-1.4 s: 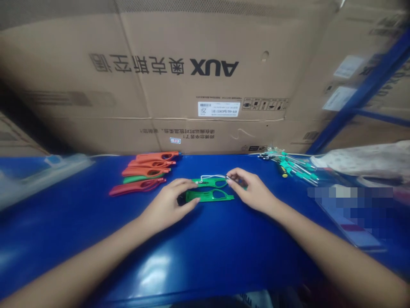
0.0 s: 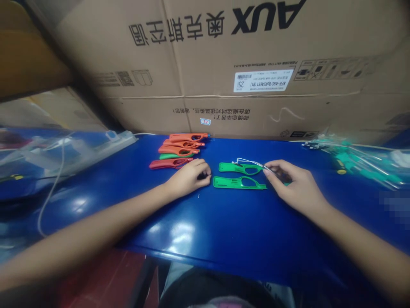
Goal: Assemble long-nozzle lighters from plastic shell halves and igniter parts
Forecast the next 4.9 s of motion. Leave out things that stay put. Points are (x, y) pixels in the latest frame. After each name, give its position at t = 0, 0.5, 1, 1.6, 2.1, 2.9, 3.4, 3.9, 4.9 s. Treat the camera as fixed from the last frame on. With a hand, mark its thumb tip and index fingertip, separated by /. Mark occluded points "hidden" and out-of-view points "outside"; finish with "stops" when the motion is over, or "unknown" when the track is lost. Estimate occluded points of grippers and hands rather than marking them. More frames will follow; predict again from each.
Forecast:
metal nozzle tube with white igniter wires: (263, 167) (265, 167) (264, 168) (264, 167) (263, 169) (264, 168) (260, 172) (258, 177) (261, 181)
left hand: (210, 177)/(209, 178) (209, 171)/(210, 175) (210, 187)/(213, 177) (210, 172)/(211, 168) (210, 177)/(214, 165) (207, 174)/(216, 168) (221, 179)/(227, 166) (235, 170)/(236, 169) (234, 186)/(238, 179)
right hand: (265, 171)/(264, 170) (267, 172)/(265, 170) (265, 172)/(264, 170) (266, 173)/(265, 171) (265, 174)/(264, 171) (266, 173)/(265, 170) (263, 174)/(260, 174) (263, 179)/(257, 180) (267, 184)/(259, 182)

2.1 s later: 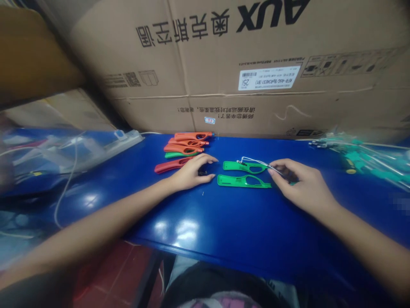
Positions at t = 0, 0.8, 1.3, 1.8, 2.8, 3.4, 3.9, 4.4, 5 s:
metal nozzle tube with white igniter wires: (268, 167) (269, 166) (265, 170) (262, 175) (266, 180) (267, 182) (268, 184) (266, 186) (265, 189)
left hand: (215, 174)/(218, 163) (212, 172)/(221, 166) (226, 177)/(232, 164) (239, 168)/(240, 167) (239, 184)/(242, 177) stops
right hand: (270, 172)/(269, 170) (271, 171)/(270, 169) (268, 172)/(265, 173) (268, 178)/(261, 179) (272, 182)/(263, 180) (274, 185)/(267, 185) (275, 184)/(268, 183) (275, 188)/(272, 191) (276, 191)/(271, 194)

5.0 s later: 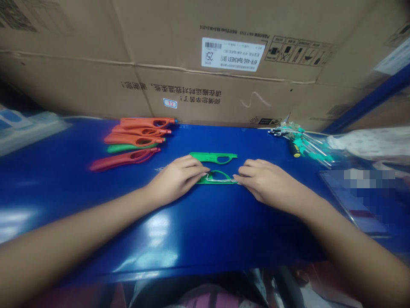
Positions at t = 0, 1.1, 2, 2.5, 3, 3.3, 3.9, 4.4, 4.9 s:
green plastic lighter shell half: (209, 179) (210, 180) (210, 179) (209, 177) (212, 183) (213, 186) stops
metal nozzle tube with white igniter wires: (233, 181) (234, 181) (233, 181) (233, 180) (228, 185) (227, 187) (228, 188) (229, 189) (235, 188)
left hand: (206, 176)/(213, 172) (206, 179)/(211, 177) (207, 177)/(207, 176) (205, 175)/(205, 173) (210, 188)/(216, 179) (211, 193)/(218, 182) (211, 196)/(221, 183) (212, 194)/(219, 186) (208, 190)/(218, 184)
right hand: (242, 181)/(238, 184) (242, 180)/(237, 183) (241, 180)/(236, 183) (241, 181)/(236, 182) (227, 180)/(225, 177) (224, 182)/(224, 181) (225, 182)/(230, 185) (226, 181)/(229, 183) (238, 181)/(235, 182)

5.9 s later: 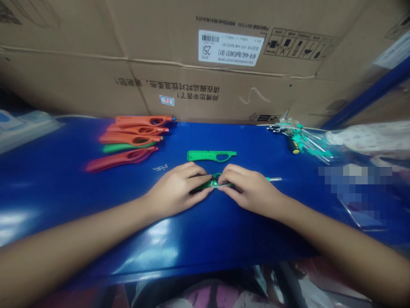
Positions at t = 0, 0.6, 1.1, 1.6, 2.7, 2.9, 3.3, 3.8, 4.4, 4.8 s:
left hand: (210, 189)/(214, 181) (211, 194)/(218, 189) stops
right hand: (221, 187)/(221, 187) (221, 190)/(223, 188) (221, 187)/(224, 189) (223, 182)/(224, 184) (233, 181)/(229, 183) (236, 181)/(236, 181) (233, 183)/(237, 183) (228, 184)/(230, 185) (228, 183)/(227, 185) (228, 185)/(227, 187)

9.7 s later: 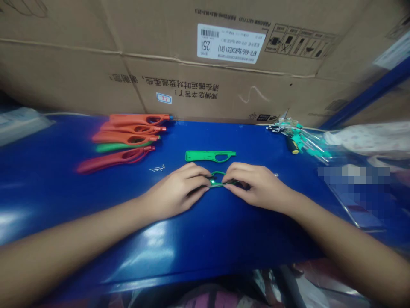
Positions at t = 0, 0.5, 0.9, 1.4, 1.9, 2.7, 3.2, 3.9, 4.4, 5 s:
metal nozzle tube with white igniter wires: (234, 182) (234, 183) (234, 184) (236, 183) (245, 180) (245, 181) (244, 181) (241, 181) stops
small teal plastic trigger piece: hidden hidden hidden hidden hidden (298, 135) (257, 157) (241, 155) (242, 158) (237, 162)
left hand: (207, 189)/(214, 188) (207, 188)/(214, 188) (207, 189)/(213, 188) (207, 188)/(214, 188) (206, 188)/(214, 188) (200, 188)/(211, 186) (201, 185)/(210, 180) (200, 181)/(208, 178) (200, 181)/(208, 177) (204, 184)/(206, 177)
right hand: (228, 186)/(222, 186) (226, 187)/(220, 187) (225, 190)/(220, 187) (228, 185)/(221, 180) (289, 137)/(292, 133) (298, 137)/(293, 136) (254, 149)/(252, 146) (242, 150)/(239, 153) (240, 159)/(236, 155) (242, 164)/(244, 165)

